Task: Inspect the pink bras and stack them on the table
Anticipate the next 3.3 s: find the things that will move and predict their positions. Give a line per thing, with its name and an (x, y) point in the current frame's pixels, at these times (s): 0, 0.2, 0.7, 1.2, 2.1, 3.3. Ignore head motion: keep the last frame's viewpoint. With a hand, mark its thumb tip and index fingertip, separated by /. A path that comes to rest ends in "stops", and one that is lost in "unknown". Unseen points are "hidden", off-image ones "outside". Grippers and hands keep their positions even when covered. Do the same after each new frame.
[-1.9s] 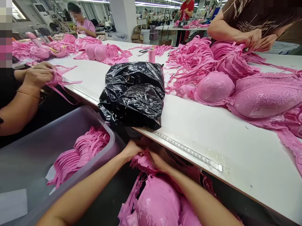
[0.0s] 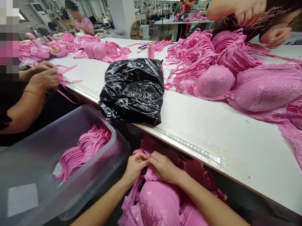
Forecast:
pink lace bra: (163, 187) (163, 187) (164, 187) (166, 182) (162, 191) (167, 185)
left hand: (151, 161)/(147, 160) (151, 160)/(146, 161) (154, 166)/(149, 162) (155, 167)/(150, 165) (157, 169)/(152, 171) (154, 165)/(151, 158)
right hand: (150, 163)/(149, 167) (151, 162)/(150, 168) (151, 164)/(151, 169) (171, 164)/(165, 159) (157, 169)/(161, 175) (178, 166)/(175, 155)

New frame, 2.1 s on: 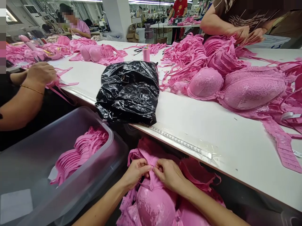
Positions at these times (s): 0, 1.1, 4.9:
pink lace bra: (159, 188) (164, 182) (173, 173)
left hand: (154, 167)/(149, 169) (151, 164)/(149, 157) (151, 194)/(146, 178)
right hand: (155, 168)/(158, 173) (174, 164)/(172, 154) (176, 194)/(169, 175)

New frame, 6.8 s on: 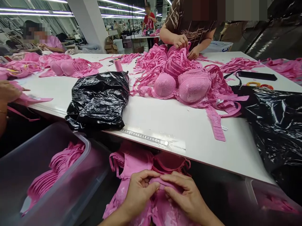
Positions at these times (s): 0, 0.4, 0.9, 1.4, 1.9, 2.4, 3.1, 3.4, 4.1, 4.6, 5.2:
pink lace bra: (146, 166) (146, 166) (146, 166) (146, 166) (146, 166) (146, 166) (182, 185) (176, 186) (176, 189) (176, 188) (179, 187)
pink oval bra pad: (164, 185) (166, 189) (169, 187) (171, 190) (173, 190) (177, 183) (175, 184) (181, 187) (182, 185) stops
left hand: (161, 184)/(160, 178) (162, 192)/(168, 190) (163, 189)/(164, 190) (169, 191)/(168, 190) (176, 190)/(170, 190) (178, 177)/(173, 177) (172, 182)/(176, 186) (182, 182)/(189, 185) (177, 180)/(179, 186) (172, 178)/(179, 184) (172, 177)/(175, 182)
right hand: (164, 186)/(159, 179) (169, 187)/(168, 190) (167, 189)/(165, 190) (171, 188)/(169, 190) (179, 193)/(173, 195) (186, 188)/(176, 183) (189, 176)/(184, 176) (197, 194)/(191, 199) (197, 186)/(190, 185) (191, 182)/(184, 182) (182, 185)/(177, 180)

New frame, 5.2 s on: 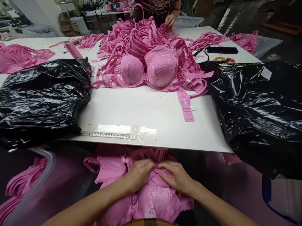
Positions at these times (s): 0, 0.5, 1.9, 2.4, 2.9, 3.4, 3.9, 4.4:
pink lace bra: (147, 185) (146, 183) (132, 181) (125, 186) (126, 178) (123, 181) (126, 178) (122, 181)
left hand: (151, 168)/(154, 172) (148, 165)/(152, 169) (138, 187)/(142, 188) (143, 182)/(147, 183) (146, 183)/(147, 186) (141, 167)/(145, 170) (143, 166)/(147, 171) (144, 172)/(149, 172)
right hand: (160, 174)/(155, 170) (155, 166)/(152, 168) (151, 179)/(147, 183) (155, 180)/(148, 187) (149, 172)/(148, 173) (145, 175)/(149, 176) (153, 178)/(146, 179) (146, 171)/(147, 168)

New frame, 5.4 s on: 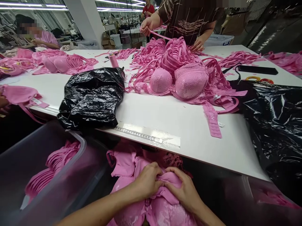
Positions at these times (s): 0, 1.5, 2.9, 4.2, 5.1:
pink lace bra: (141, 173) (140, 171) (140, 171) (150, 179) (153, 185)
pink oval bra pad: (168, 180) (163, 177) (169, 199) (171, 180) (172, 178)
left hand: (163, 181)/(163, 183) (160, 179)/(154, 177) (169, 188)/(164, 189) (161, 173)/(162, 177) (162, 172)/(166, 176)
right hand: (165, 181)/(164, 174) (167, 182)/(170, 182) (174, 204)/(168, 193) (182, 185)/(173, 182) (182, 187)/(175, 186)

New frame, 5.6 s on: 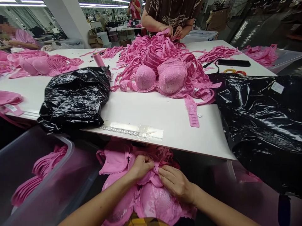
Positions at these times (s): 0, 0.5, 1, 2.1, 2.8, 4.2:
pink lace bra: (142, 179) (141, 178) (138, 175) (137, 178) (133, 176) (129, 174)
left hand: (153, 164)/(152, 168) (151, 164)/(152, 168) (149, 166)/(151, 168) (144, 164)/(147, 166) (140, 162)/(143, 165) (144, 168)/(149, 168)
right hand: (164, 179)/(159, 179) (159, 170)/(155, 173) (155, 165)/(152, 159) (150, 166)/(147, 166) (146, 163)/(140, 159) (147, 170)/(145, 165)

